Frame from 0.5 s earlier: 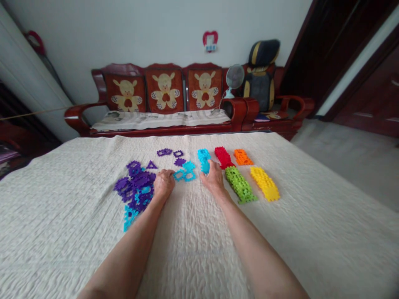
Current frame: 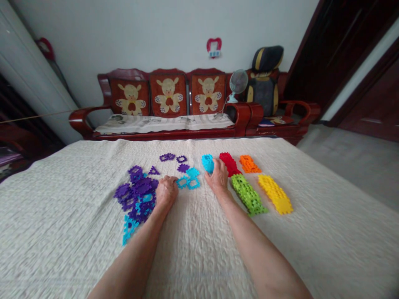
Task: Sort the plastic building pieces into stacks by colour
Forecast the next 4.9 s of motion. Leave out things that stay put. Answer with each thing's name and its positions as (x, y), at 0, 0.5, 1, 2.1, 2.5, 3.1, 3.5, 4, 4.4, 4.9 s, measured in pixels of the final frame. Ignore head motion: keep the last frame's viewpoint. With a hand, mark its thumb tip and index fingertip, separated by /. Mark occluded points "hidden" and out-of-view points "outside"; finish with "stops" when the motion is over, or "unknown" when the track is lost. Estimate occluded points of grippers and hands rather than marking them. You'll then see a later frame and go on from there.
light blue solid square piece: (193, 173) (193, 173) (186, 176) (188, 179) (194, 184) (203, 184) (203, 178) (211, 168) stops
light blue square frame piece: (193, 184) (193, 184) (186, 188) (185, 189) (185, 191) (185, 190) (185, 189) (185, 189) (186, 189) (189, 183)
left hand: (173, 182)/(178, 181) (178, 180)/(182, 175) (183, 183)/(184, 181) (182, 187)/(183, 181) (182, 188)/(183, 182) (181, 188)/(182, 182) (182, 188)/(182, 182) (181, 187)/(183, 181) (181, 185)/(182, 178) (178, 180)/(180, 175)
right hand: (208, 171)/(212, 159) (192, 181)/(188, 176) (192, 184)/(185, 179) (193, 183)/(190, 185) (197, 188)/(194, 187) (201, 180)/(205, 177) (200, 180)/(204, 170) (208, 171)/(214, 161) (190, 190)/(187, 181) (191, 189)/(186, 175)

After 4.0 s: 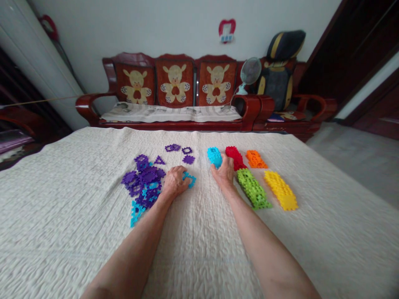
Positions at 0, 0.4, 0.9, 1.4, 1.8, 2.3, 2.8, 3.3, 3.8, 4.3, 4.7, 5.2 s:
light blue square frame piece: (190, 180) (191, 180) (194, 174) (195, 171) (200, 173) (199, 173) (200, 172) (215, 161) (212, 162) (216, 164) stops
light blue square frame piece: (186, 175) (185, 173) (182, 172) (180, 172) (178, 171) (176, 170) (176, 170) (181, 171) (180, 171) (189, 168) (193, 170) (200, 168)
left hand: (186, 178)/(188, 172) (186, 175)/(187, 169) (184, 171)/(185, 166) (189, 175)/(192, 175) (193, 175)/(195, 176) (193, 177)/(195, 178) (193, 178)/(196, 175) (174, 165)/(178, 161) (180, 170)/(179, 165) (190, 173)/(189, 160) (188, 171)/(190, 167) (192, 174)/(193, 172)
right hand: (214, 164)/(220, 154) (195, 182)/(193, 172) (196, 180)/(192, 167) (195, 177)/(193, 164) (197, 170)/(199, 170) (195, 172)/(199, 165) (197, 171)/(199, 166) (212, 162)/(216, 155) (206, 164)/(206, 156) (194, 171)/(194, 166) (198, 168)/(196, 167) (194, 170)/(199, 165)

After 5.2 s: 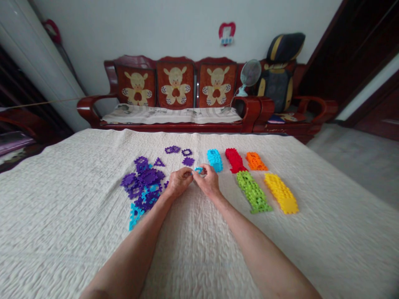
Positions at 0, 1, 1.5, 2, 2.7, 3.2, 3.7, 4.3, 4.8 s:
light blue square frame piece: (199, 170) (214, 165) (217, 168) stops
light blue solid square piece: hidden hidden hidden (143, 169) (147, 167) (150, 166) (156, 156) (198, 195) (219, 186)
left hand: (192, 176)/(193, 174) (184, 170)/(188, 167) (165, 165)/(167, 161) (139, 178)/(139, 178) unknown
right hand: (194, 172)/(199, 167) (206, 172)/(204, 164) (206, 187)/(202, 184) (206, 186)/(202, 184) (206, 187)/(203, 186) (205, 187)/(203, 186) (206, 187)/(202, 186) (196, 203)/(199, 186) (218, 192)/(219, 177)

